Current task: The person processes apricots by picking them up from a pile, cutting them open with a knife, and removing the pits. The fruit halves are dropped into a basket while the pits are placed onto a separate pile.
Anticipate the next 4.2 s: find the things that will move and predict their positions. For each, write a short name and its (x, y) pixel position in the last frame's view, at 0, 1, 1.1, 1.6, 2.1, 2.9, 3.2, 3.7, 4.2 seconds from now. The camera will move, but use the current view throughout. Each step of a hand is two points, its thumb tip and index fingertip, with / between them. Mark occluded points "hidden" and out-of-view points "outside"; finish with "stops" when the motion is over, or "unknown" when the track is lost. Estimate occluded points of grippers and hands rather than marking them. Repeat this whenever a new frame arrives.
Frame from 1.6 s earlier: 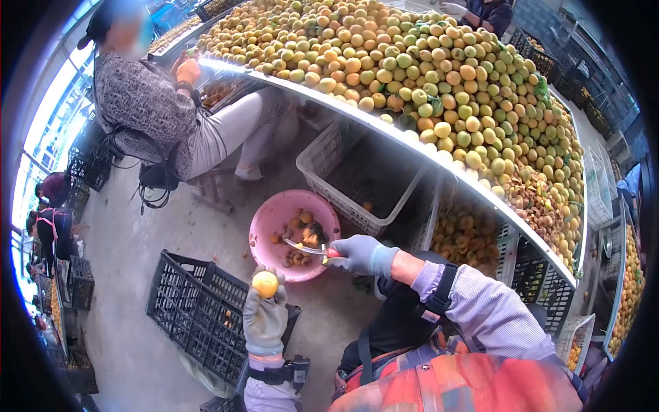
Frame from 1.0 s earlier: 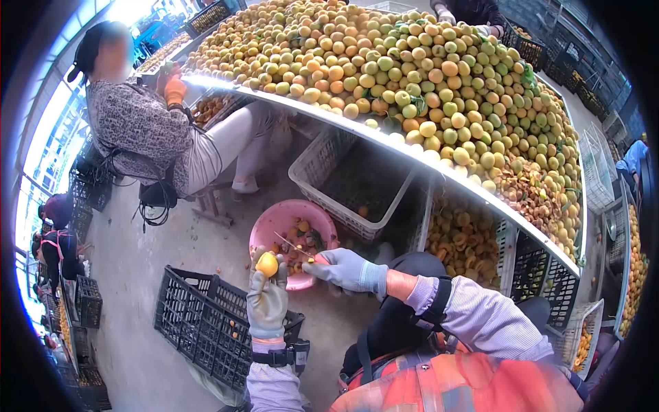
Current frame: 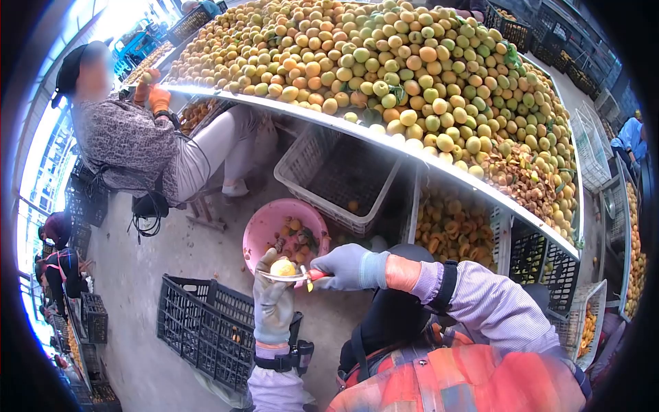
red-handled knife: (300, 276) (306, 265) (314, 266) (360, 260) (382, 263) (386, 259) (416, 240) (524, 224) (535, 220)
yellow-orange apricot: (283, 270) (278, 258) (286, 255) (328, 244) (350, 242) (363, 243) (394, 223) (540, 210) (543, 208)
left hand: (282, 283)/(271, 251) (264, 265)/(278, 245) (272, 261)/(288, 241) (318, 256)/(323, 224) (342, 255)/(344, 219) (360, 255)/(358, 218) (386, 233)/(394, 203) (540, 207)/(540, 214) (548, 206)/(540, 216)
right hand: (315, 285)/(324, 276) (305, 276)/(316, 291) (315, 278)/(326, 291) (359, 271)/(362, 294) (382, 275)/(383, 303) (389, 273)/(388, 303) (419, 252)/(407, 291) (527, 232)/(504, 226) (535, 224)/(521, 226)

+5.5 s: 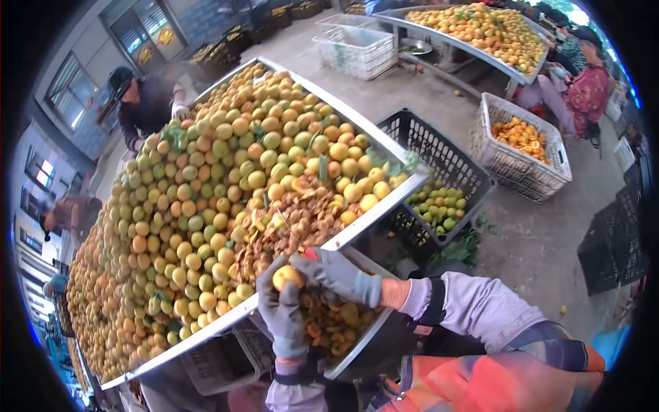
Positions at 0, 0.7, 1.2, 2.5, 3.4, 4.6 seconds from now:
red-handled knife: (308, 253) (309, 259) (304, 269) (301, 273) (320, 238) (330, 194)
yellow-orange apricot: (287, 278) (294, 282) (265, 291) hidden (282, 287) hidden
left hand: (291, 283)/(280, 264) (266, 286)/(286, 263) (239, 287)/(268, 274) (294, 279)/(307, 282) (261, 288)/(278, 267) (218, 252)/(213, 241)
right hand: (295, 259)/(302, 271) (304, 265)/(301, 286) (296, 287)/(306, 286) (307, 297)/(308, 283) (307, 248)/(314, 259) (323, 210)/(329, 219)

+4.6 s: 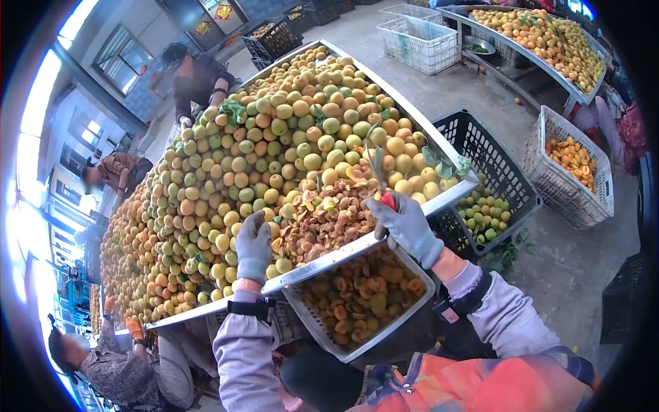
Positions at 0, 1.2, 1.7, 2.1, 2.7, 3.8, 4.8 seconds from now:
red-handled knife: (381, 188) (360, 232) (352, 241) (349, 241) (367, 224) (361, 235) (358, 248)
green apricot: hidden hidden (277, 165) (279, 168) hidden hidden (419, 123)
yellow-green apricot: hidden hidden hidden hidden hidden (257, 159) (425, 94)
left hand: (265, 225)/(261, 214) (283, 183)/(265, 171) (286, 172)/(267, 168) (278, 165)/(269, 171) (282, 149)/(266, 144) (264, 160)/(256, 155) (432, 102)/(429, 90)
right hand: (372, 202)/(376, 212) (356, 253)/(351, 253) (353, 258)/(353, 265) (345, 258)/(345, 266) (362, 240)/(354, 250) (359, 250)/(351, 261) (360, 266)/(363, 278)

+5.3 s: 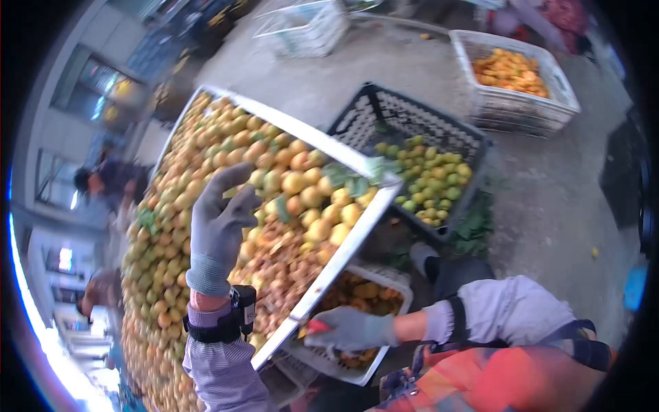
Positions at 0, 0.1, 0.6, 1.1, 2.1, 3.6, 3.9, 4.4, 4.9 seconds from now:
red-handled knife: (304, 322) (301, 321) (286, 321) (288, 324) (293, 327) (305, 328) (296, 328) (288, 329) (291, 333)
green apricot: hidden hidden hidden hidden (201, 294) (443, 197) hidden hidden hidden
left hand: (250, 193)/(248, 168) (190, 236)/(186, 220) (215, 280)/(202, 262) (200, 291)/(193, 292) (205, 298)/(194, 287) (343, 194)/(338, 173) (194, 285)/(190, 276) (216, 289)/(211, 288) (188, 264)/(178, 256)
right hand: (306, 339)/(314, 341) (300, 338)/(310, 342) (287, 342)/(295, 342) (292, 344)/(301, 345) (296, 344)/(308, 349) (309, 342)/(314, 343) (301, 348)/(308, 350) (292, 349)/(301, 350) (294, 350)/(308, 355)

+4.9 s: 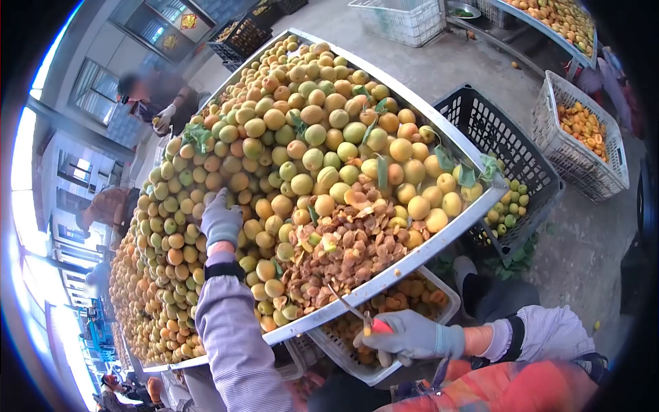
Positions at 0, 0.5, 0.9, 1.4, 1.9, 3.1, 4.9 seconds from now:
red-handled knife: (362, 317) (376, 303) (367, 314) (372, 319) (377, 325) (385, 324) hidden
green apricot: hidden hidden (238, 230) (514, 172) hidden hidden hidden
green apricot: hidden hidden hidden hidden (285, 172) (296, 153) hidden
left hand: (234, 201)/(223, 189) (244, 214)/(234, 192) (249, 233)/(240, 218) (522, 194)/(511, 143) (291, 169)/(265, 170) (304, 142)/(305, 145) unknown
right hand: (364, 339)/(373, 347) (376, 324)/(382, 333) (369, 337)/(374, 344) (366, 345)/(370, 347) (382, 346)/(387, 350) (390, 343)/(394, 349) unknown

